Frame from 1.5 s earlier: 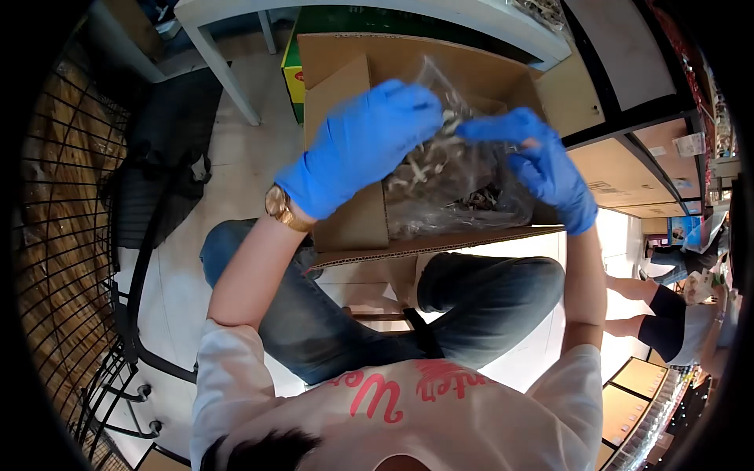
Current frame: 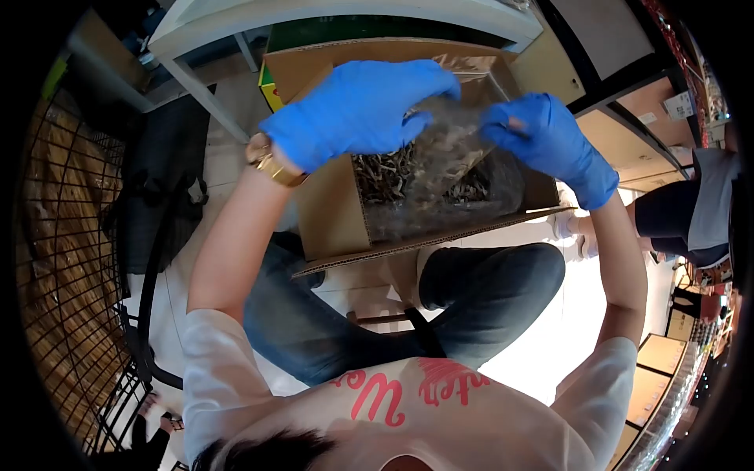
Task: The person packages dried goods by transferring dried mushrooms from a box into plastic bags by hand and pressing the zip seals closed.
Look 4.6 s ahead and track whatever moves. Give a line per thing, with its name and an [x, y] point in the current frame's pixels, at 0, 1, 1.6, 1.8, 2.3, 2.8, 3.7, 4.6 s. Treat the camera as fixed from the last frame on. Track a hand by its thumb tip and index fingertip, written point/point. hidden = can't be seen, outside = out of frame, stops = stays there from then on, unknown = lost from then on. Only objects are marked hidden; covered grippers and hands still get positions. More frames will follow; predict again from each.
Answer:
clear zip bag of dried mushrooms: [445, 151] [398, 115] [393, 111] [395, 118] [388, 117] [394, 122] [425, 137] [423, 138]
handful of dried mushrooms: hidden hidden hidden hidden [462, 165] [479, 157] [524, 101] [446, 135]
left hand: [432, 120]/[446, 94] [381, 122]/[396, 109] [370, 133]/[386, 116] [377, 138]/[393, 121] [376, 141]/[389, 128] [380, 148]/[393, 138] [407, 169]/[437, 161] [422, 170]/[439, 168]
right hand: [488, 139]/[487, 129] [462, 195]/[471, 173] [452, 186]/[460, 153] [450, 185]/[458, 155] [455, 178]/[462, 155] [474, 163]/[477, 140] [502, 95]/[544, 65] [440, 158]/[428, 128]

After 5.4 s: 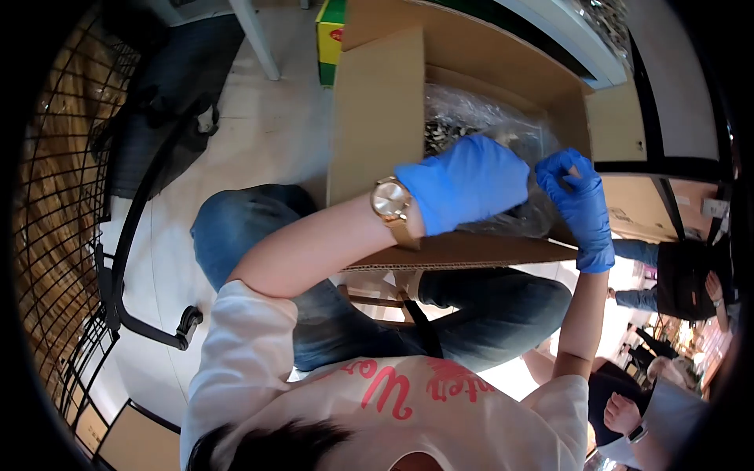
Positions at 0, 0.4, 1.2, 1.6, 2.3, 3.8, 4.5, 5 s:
clear zip bag of dried mushrooms: [518, 159] [513, 168] [491, 183] [475, 191] [483, 121] [462, 88] [448, 89] [408, 79]
plastic-lined cardboard box: [465, 159] [474, 177] [466, 189] [462, 176] [498, 154] [457, 142] [446, 141] [446, 141]
left hand: [506, 189]/[503, 180] [494, 178]/[500, 179] [460, 192]/[474, 188] [438, 206]/[459, 201] [446, 168]/[464, 166] [407, 88]/[445, 77] [400, 86]/[433, 75] [360, 99]/[390, 85]
right hand: [544, 179]/[543, 173] [489, 297]/[504, 300] [435, 313]/[447, 310] [419, 266]/[430, 263] [450, 182]/[445, 172] [326, 245]/[325, 236] [457, 166]/[461, 131] [413, 180]/[415, 140]

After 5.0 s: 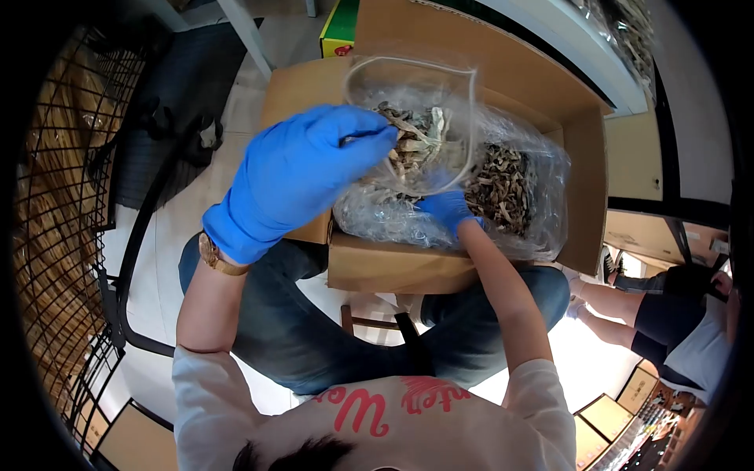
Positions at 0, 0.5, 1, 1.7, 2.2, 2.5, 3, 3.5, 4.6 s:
clear zip bag of dried mushrooms: [412, 132] [429, 143] [454, 175] [447, 178] [444, 170] [457, 180] [465, 167] [463, 160] [455, 160]
handful of dried mushrooms: hidden hidden [548, 163] [488, 195] [459, 189] hidden hidden hidden hidden
left hand: [357, 155]/[391, 141] [379, 170]/[417, 156] [394, 197]/[435, 184] [404, 207]/[428, 200] [407, 204]/[426, 185] [407, 219]/[430, 203] [400, 209]/[422, 197] [401, 210]/[426, 195] [397, 203]/[417, 189]
right hand: [419, 207]/[422, 166] [418, 198]/[429, 173] [534, 165]/[547, 157] [458, 214]/[477, 160] [489, 225]/[464, 194] [516, 194]/[508, 171] [491, 221]/[492, 181] [483, 210]/[491, 186] [494, 217]/[504, 196]

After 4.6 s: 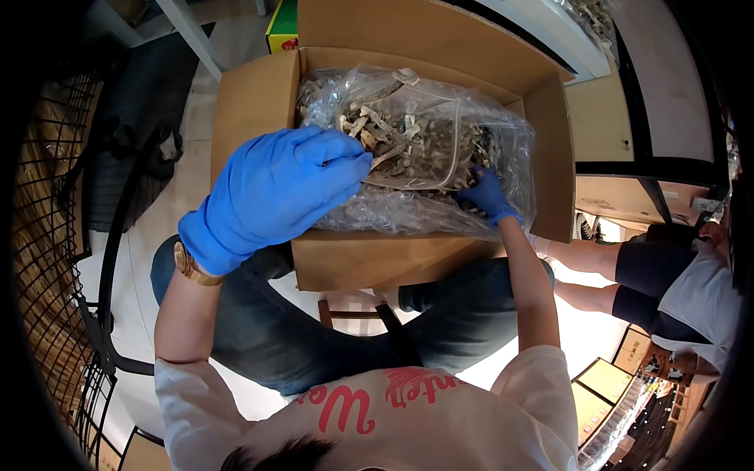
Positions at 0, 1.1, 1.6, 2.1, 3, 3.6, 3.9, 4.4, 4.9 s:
clear zip bag of dried mushrooms: [398, 135] [405, 148] [414, 153] [391, 162] hidden [378, 151] [416, 163] [444, 156] [437, 161]
handful of dried mushrooms: [470, 179] [584, 155] [529, 136] [489, 145] hidden [438, 96] [449, 133] [490, 130] [486, 167]
left hand: [343, 187]/[361, 170] [357, 203]/[378, 188] [353, 197]/[378, 184] [354, 204]/[362, 191] unknown
right hand: [460, 194]/[468, 172] [550, 159]/[597, 137] [479, 160]/[542, 105] [469, 163]/[501, 131] unknown

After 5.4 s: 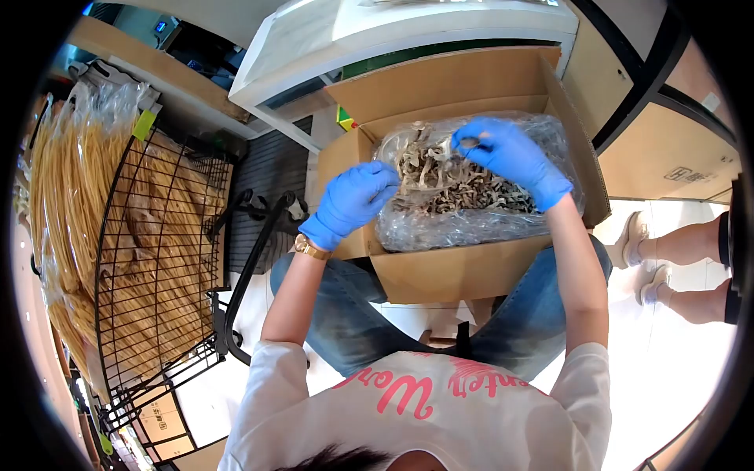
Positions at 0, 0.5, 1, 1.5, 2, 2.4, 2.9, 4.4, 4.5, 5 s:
clear zip bag of dried mushrooms: [422, 165] [428, 181] [421, 180] [417, 191] [434, 163] [443, 143] [457, 137] [469, 113] [472, 120] [512, 121]
left hand: [393, 190]/[394, 183] [395, 204]/[403, 192] [402, 203]/[399, 193] [407, 209]/[404, 202] [386, 186]/[384, 176] [383, 134]/[386, 120] [395, 129]/[401, 121] [417, 145]/[392, 113] [430, 174]/[413, 146] [489, 193]/[475, 173]
right hand: [466, 153]/[457, 142] [458, 162]/[433, 144] [446, 144]/[438, 126] [427, 184]/[420, 177] [479, 121]/[481, 121] [489, 95]/[485, 90] [505, 89]/[500, 87] [530, 61]/[523, 56] [529, 58]/[523, 53] [552, 56]/[547, 50]

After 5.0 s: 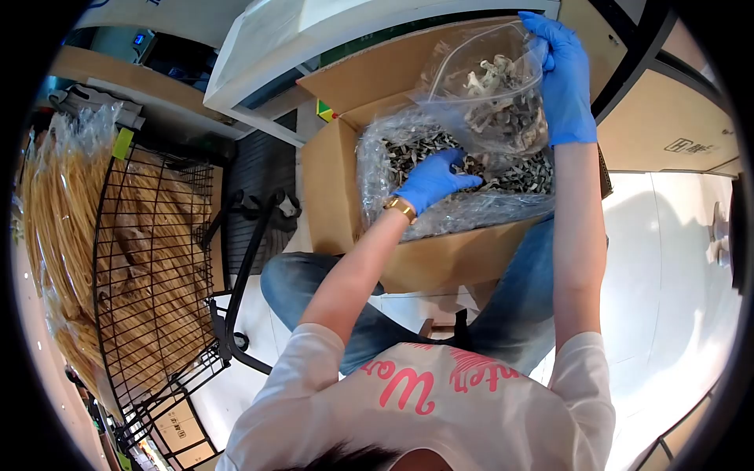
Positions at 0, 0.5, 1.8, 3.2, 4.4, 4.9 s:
clear zip bag of dried mushrooms: [495, 97] [477, 99] [479, 98] [414, 134] [384, 145] [380, 143]
left hand: [478, 176]/[461, 155] [435, 166]/[431, 160] [441, 148]/[458, 140] [381, 126]/[385, 116] [363, 147]/[363, 121] [346, 126]/[351, 116]
right hand: [534, 22]/[527, 16] [532, 25]/[528, 19] [557, 18]/[547, 6] [442, 105]/[431, 53] [414, 82]/[412, 67] [409, 86]/[403, 81]

